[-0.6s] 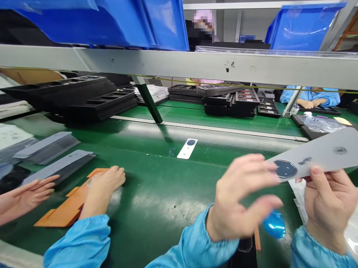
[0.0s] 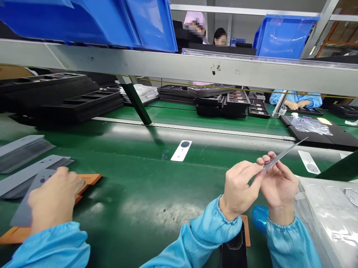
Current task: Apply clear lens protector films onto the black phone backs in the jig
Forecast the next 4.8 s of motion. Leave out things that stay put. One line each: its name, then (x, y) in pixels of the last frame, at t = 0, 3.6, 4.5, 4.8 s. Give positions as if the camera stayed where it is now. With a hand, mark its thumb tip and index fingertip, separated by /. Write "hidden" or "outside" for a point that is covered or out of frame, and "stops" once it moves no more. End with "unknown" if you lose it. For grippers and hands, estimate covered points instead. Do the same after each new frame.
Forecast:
white phone back cover: (282, 154) (284, 165) stops
white phone back cover: (181, 150) (240, 166) (230, 166) (235, 166)
left hand: (263, 171)/(266, 172) (235, 172)/(235, 167) (218, 160)/(223, 157) (219, 158)/(225, 156)
right hand: (276, 159)/(272, 156) outside unknown

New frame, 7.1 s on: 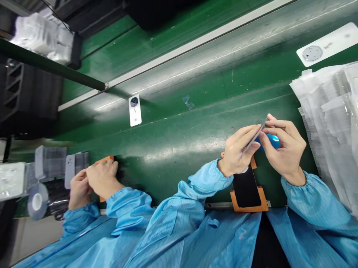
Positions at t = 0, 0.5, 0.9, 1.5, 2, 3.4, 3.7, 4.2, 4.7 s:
white phone back cover: (255, 136) (253, 140) (258, 142) (247, 123) (217, 138) (249, 149) (218, 142) (242, 192) (245, 186)
round blue peel-off film: hidden hidden hidden (262, 129) (238, 135) (261, 141) (270, 140) stops
left hand: (258, 145)/(265, 128) (259, 147)/(265, 128) (259, 151)/(267, 128) (247, 130)/(248, 119) (215, 144)/(213, 128) (242, 161)/(245, 141) (212, 145)/(209, 129) (233, 192)/(244, 179) (236, 190)/(245, 178)
right hand: (262, 132)/(259, 134) (262, 133)/(259, 135) (264, 134)/(258, 136) (270, 133)/(270, 137) (260, 149)/(260, 153) (263, 147)/(261, 153) (280, 145)/(281, 146) (266, 174)/(261, 170) (259, 181)/(243, 176)

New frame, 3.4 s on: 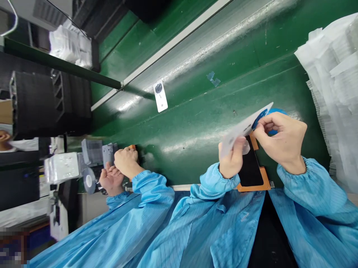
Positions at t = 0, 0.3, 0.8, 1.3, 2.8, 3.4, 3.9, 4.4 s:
white phone back cover: (246, 128) (217, 124) (236, 168) (240, 165) (242, 162) (245, 161) (244, 161) (266, 92)
round blue peel-off film: (260, 119) (272, 120) stops
left hand: (239, 139)/(242, 121) (210, 125)/(208, 113) (232, 170)/(241, 156) (237, 169)/(244, 158) (235, 173)/(241, 157) (244, 138)/(241, 134) (239, 139)/(240, 131) (222, 124)/(226, 107)
right hand: (261, 126)/(260, 131) (284, 124)/(284, 126) (265, 152)/(258, 148) (259, 160)/(242, 155) (261, 165)/(246, 155) (262, 165)/(249, 156) (260, 167)/(246, 156) (260, 109)/(257, 112)

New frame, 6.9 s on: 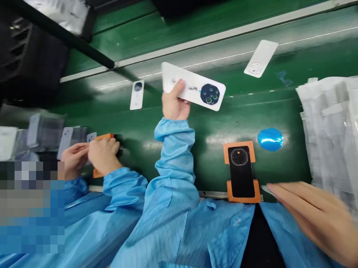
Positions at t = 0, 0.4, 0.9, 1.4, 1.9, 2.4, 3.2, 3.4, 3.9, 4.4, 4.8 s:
white phone back cover: (194, 86) (221, 89) (242, 102) (245, 108) (243, 105) (260, 124) (273, 134) (273, 133) (213, 109) (244, 176) (245, 174)
round clear lens protector: (267, 189) (239, 158) (239, 157) (239, 157) (239, 157) (239, 157) (239, 157) (239, 157) (239, 157) hidden hidden
round blue peel-off film: (210, 94) (227, 94) (251, 121) (255, 128) (256, 122) hidden hidden hidden (271, 139) stops
left hand: (185, 73)/(183, 79) (197, 77)/(206, 80) (242, 100)/(242, 106) (259, 122)/(252, 122) (249, 112)/(254, 122) (258, 131)/(269, 121) (271, 144)/(278, 125) (271, 143)/(274, 128) (212, 116)/(219, 108) (236, 179)/(245, 169) (236, 178)/(242, 167)
right hand: (277, 192)/(257, 181) (248, 165)/(234, 161) (262, 150)/(257, 141) (262, 132)/(267, 119) (257, 129)/(256, 127) (264, 125)/(263, 127) (268, 127)/(266, 127) (268, 126)/(268, 130) (282, 146)/(287, 153) (261, 175)/(250, 169) (257, 172)/(247, 167)

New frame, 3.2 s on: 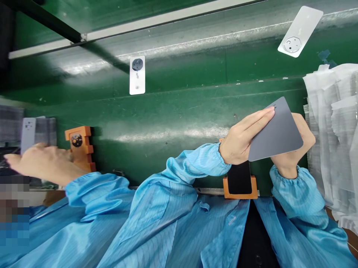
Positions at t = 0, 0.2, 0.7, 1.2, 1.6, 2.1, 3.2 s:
white phone back cover: (276, 130) (275, 129) (208, 100) (242, 176) (241, 173) (242, 170) (240, 168)
left hand: (278, 144)/(286, 121) (278, 143)/(280, 124) (207, 108)/(216, 99) (234, 177)/(243, 167) (233, 177)/(240, 164) (229, 166)/(234, 161) (233, 144)/(233, 133)
right hand: (272, 123)/(271, 122) (271, 122)/(272, 126) (282, 141)/(286, 150) (261, 173)/(249, 168) (256, 170)/(245, 165) (250, 167)/(241, 156) (254, 176)/(243, 162)

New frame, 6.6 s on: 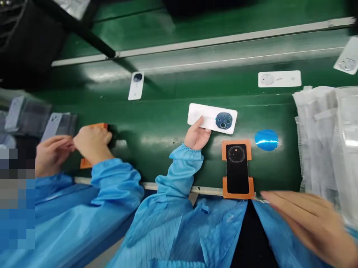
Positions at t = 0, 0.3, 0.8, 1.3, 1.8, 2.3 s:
white phone back cover: (212, 118) (213, 118) (215, 121) (214, 125) (216, 127) (228, 136)
left hand: (202, 117)/(204, 108) (200, 115)/(202, 108) (210, 117)/(213, 117) (221, 131)/(220, 127) (224, 129)/(225, 132) (228, 143)/(239, 134)

